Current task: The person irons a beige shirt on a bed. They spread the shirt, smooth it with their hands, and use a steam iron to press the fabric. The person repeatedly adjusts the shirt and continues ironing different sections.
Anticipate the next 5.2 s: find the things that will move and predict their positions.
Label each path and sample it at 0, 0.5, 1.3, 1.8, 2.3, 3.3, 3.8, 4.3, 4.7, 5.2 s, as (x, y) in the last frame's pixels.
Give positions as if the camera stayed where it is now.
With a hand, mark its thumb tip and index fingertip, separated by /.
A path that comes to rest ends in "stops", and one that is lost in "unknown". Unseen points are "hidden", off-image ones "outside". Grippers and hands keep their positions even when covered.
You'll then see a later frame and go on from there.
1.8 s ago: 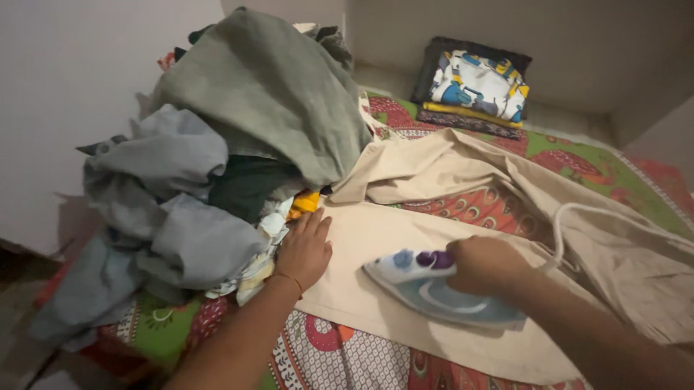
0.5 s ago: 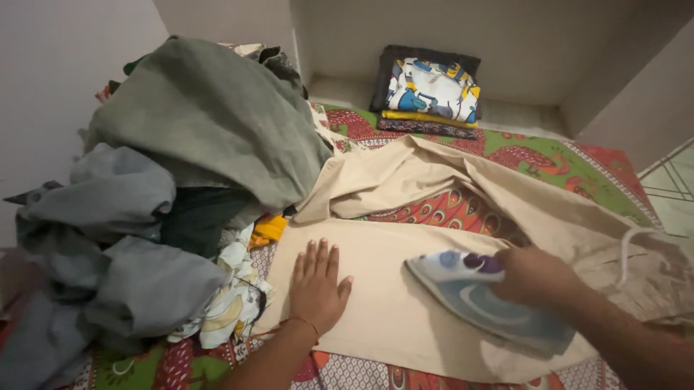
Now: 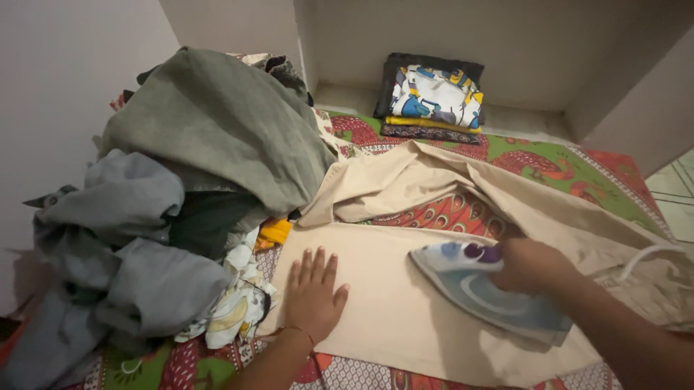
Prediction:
blue and white steam iron: (488, 290) (451, 353) (449, 269) (424, 334) (378, 312) (386, 260) (425, 262) (457, 267) (459, 268) (456, 311)
beige garment: (531, 227) (502, 263) (510, 233) (488, 257) (469, 249) (459, 225) (489, 225) (511, 220) (516, 220) (489, 251)
left hand: (344, 286)/(332, 255) (307, 283)/(294, 256) (283, 280)/(283, 259) (282, 279)/(283, 258) (271, 274)/(273, 254) (275, 277)/(274, 253) stops
right hand: (492, 280)/(498, 267) (477, 356)/(473, 335) (456, 257)/(469, 251) (442, 332)/(443, 313) (391, 304)/(394, 287) (393, 245)/(397, 233) (432, 250)/(440, 242) (464, 255)/(477, 255) (466, 258)/(476, 249) (470, 303)/(467, 284)

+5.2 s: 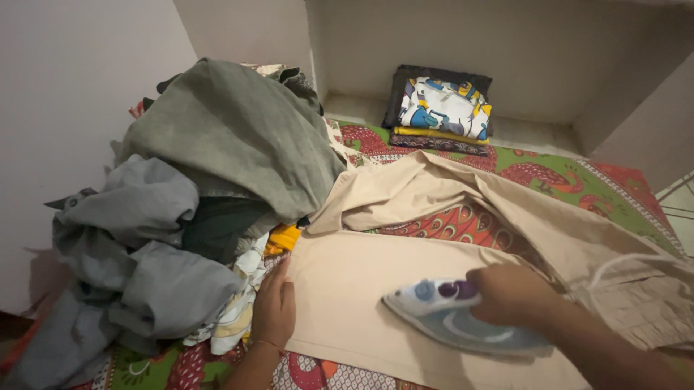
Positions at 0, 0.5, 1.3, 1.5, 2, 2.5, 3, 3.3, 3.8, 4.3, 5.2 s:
blue and white steam iron: (464, 317) (460, 345) (459, 272) (456, 280) (429, 338) (406, 304) (357, 332) (344, 336) (335, 345) (337, 339) (331, 341)
beige garment: (499, 256) (499, 261) (509, 218) (507, 225) (483, 262) (435, 269) stops
white cloth with yellow print: (239, 305) (239, 305) (239, 305) (239, 305) (239, 305) (239, 305) (240, 270) (244, 266) (247, 268) (243, 265) (243, 305)
left hand: (288, 281)/(287, 258) (288, 280)/(287, 259) (286, 282)/(285, 261) (285, 285)/(284, 261) (276, 300)/(282, 274) (270, 297)/(278, 273) (249, 283)/(271, 274) (244, 288)/(266, 278) (249, 287)/(270, 279) (246, 296)/(256, 285) (237, 321)/(241, 294)
right hand: (478, 310)/(475, 292) (482, 346)/(478, 326) (466, 264)/(476, 252) (465, 272)/(465, 257) (449, 335)/(447, 315) (417, 295)/(418, 280) (372, 324)/(373, 305) (358, 329)/(361, 308) (347, 334)/(349, 313) (345, 330)/(349, 309) (341, 331)/(344, 311)

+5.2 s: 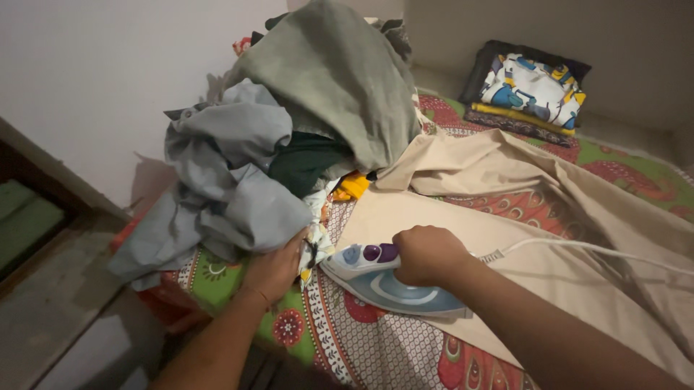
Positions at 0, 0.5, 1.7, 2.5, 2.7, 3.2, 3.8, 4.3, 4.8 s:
blue and white steam iron: (390, 282) (394, 285) (393, 283) (407, 286) (393, 282) (381, 268) stops
white cloth with yellow print: (314, 233) (316, 235) (317, 233) (315, 214) stops
left hand: (299, 250)/(306, 227) (298, 252)/(304, 226) (299, 253)/(304, 226) (299, 250)/(307, 238) (298, 233)/(286, 223) (292, 237)/(284, 221) (290, 241)/(286, 226) (284, 244)/(293, 233) (282, 245)/(294, 234)
right hand: (403, 274)/(406, 259) (407, 276)/(409, 260) (407, 276)/(407, 259) (421, 278)/(423, 261) (406, 274)/(409, 257) (390, 259)/(394, 245) stops

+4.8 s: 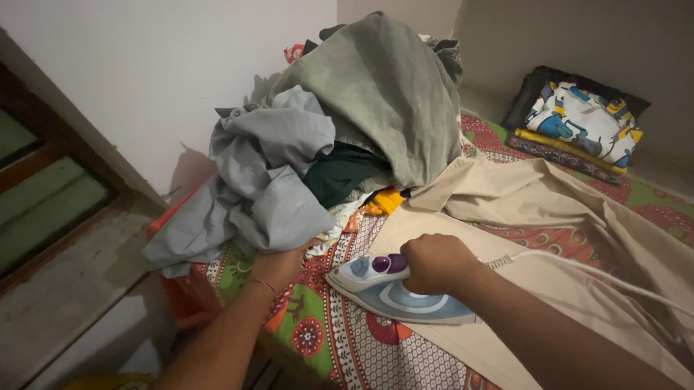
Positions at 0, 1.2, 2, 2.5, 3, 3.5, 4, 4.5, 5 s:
blue and white steam iron: (399, 290) (480, 308) (482, 318) (410, 304) (409, 301) (468, 305) (489, 302) (523, 305) (536, 314)
beige garment: (553, 265) (553, 265) (553, 265) (553, 265) (553, 265) (553, 265) (553, 265) (550, 238) (596, 248)
left hand: (305, 250)/(318, 240) (326, 272)/(333, 261) (342, 271)/(345, 258) (328, 241)/(334, 249) (323, 240)/(331, 244) (343, 261)/(340, 243) (348, 283)/(339, 236) (387, 242)/(390, 235) (428, 240)/(430, 215)
right hand: (412, 282)/(416, 266) (490, 300)/(487, 279) (493, 313)/(490, 295) (422, 297)/(429, 282) (423, 296)/(423, 278) (470, 296)/(481, 277) (493, 291)/(501, 271) (530, 295)/(543, 280) (546, 304)/(556, 292)

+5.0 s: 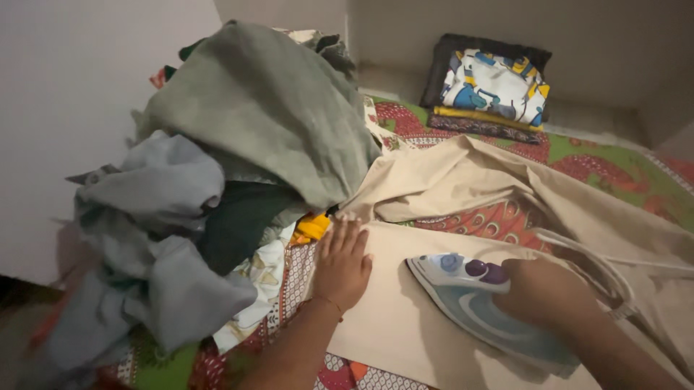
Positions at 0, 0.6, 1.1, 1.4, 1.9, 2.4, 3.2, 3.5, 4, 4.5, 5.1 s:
blue and white steam iron: (490, 310) (488, 303) (430, 275) (414, 244) (470, 270) (536, 315) (599, 212) (641, 139) (653, 147) outside outside
beige garment: (520, 249) (529, 237) (530, 240) (522, 237) (562, 222) (571, 260) (548, 276) (561, 248) (563, 223) (584, 266) (560, 289)
left hand: (370, 255)/(366, 227) (339, 246)/(348, 225) (317, 222)/(334, 214) (312, 215)/(331, 209) (330, 223)/(337, 212) (352, 250)/(339, 225) (371, 244)/(355, 216) (378, 239)/(360, 211) (372, 241)/(352, 216) (351, 242)/(323, 229) (288, 248)/(306, 226)
right hand: (497, 298)/(506, 279) (501, 299)/(500, 279) (444, 270)/(450, 255) (426, 236)/(430, 223) (480, 263)/(485, 248) (544, 307)/(543, 289) (611, 228)/(630, 201) (636, 175)/(659, 159) (631, 178)/(657, 168) (611, 240)/(647, 217) (569, 340)/(582, 309)

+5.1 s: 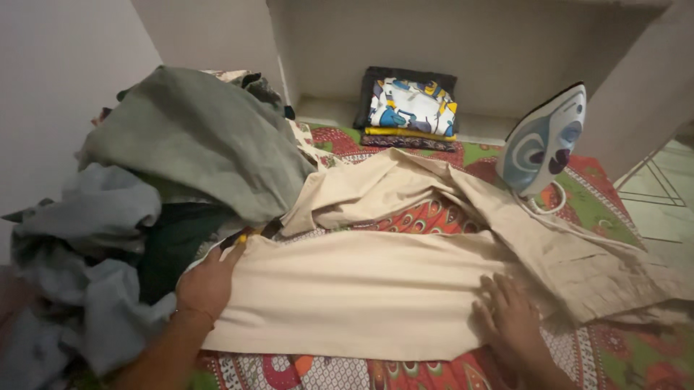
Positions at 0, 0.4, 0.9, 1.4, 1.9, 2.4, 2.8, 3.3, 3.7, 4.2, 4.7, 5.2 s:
beige garment: (434, 255) (428, 245) (438, 248) (423, 232) (432, 239) (429, 241) (446, 243) (473, 204) (455, 210) (474, 177) (450, 242) (448, 244)
left hand: (227, 267)/(244, 245) (307, 236)/(306, 237) (334, 237)/(336, 235) (330, 211)/(334, 208) (461, 343)/(470, 304) (432, 295)/(435, 294) (413, 255)/(419, 247) (451, 225)/(453, 217) (443, 205)/(440, 197) (410, 164)/(427, 153) (351, 321)/(374, 309) (369, 209)/(378, 199)
right hand: (480, 308)/(487, 280) (484, 286)/(487, 269) (476, 226)/(475, 221) (460, 226)/(463, 214) (483, 294)/(485, 266) (544, 284)/(554, 255) (491, 214)/(502, 186) (450, 235)/(452, 198) (587, 247)/(587, 231) (663, 201)/(686, 173) (549, 331)/(551, 316) (497, 256)/(490, 245)

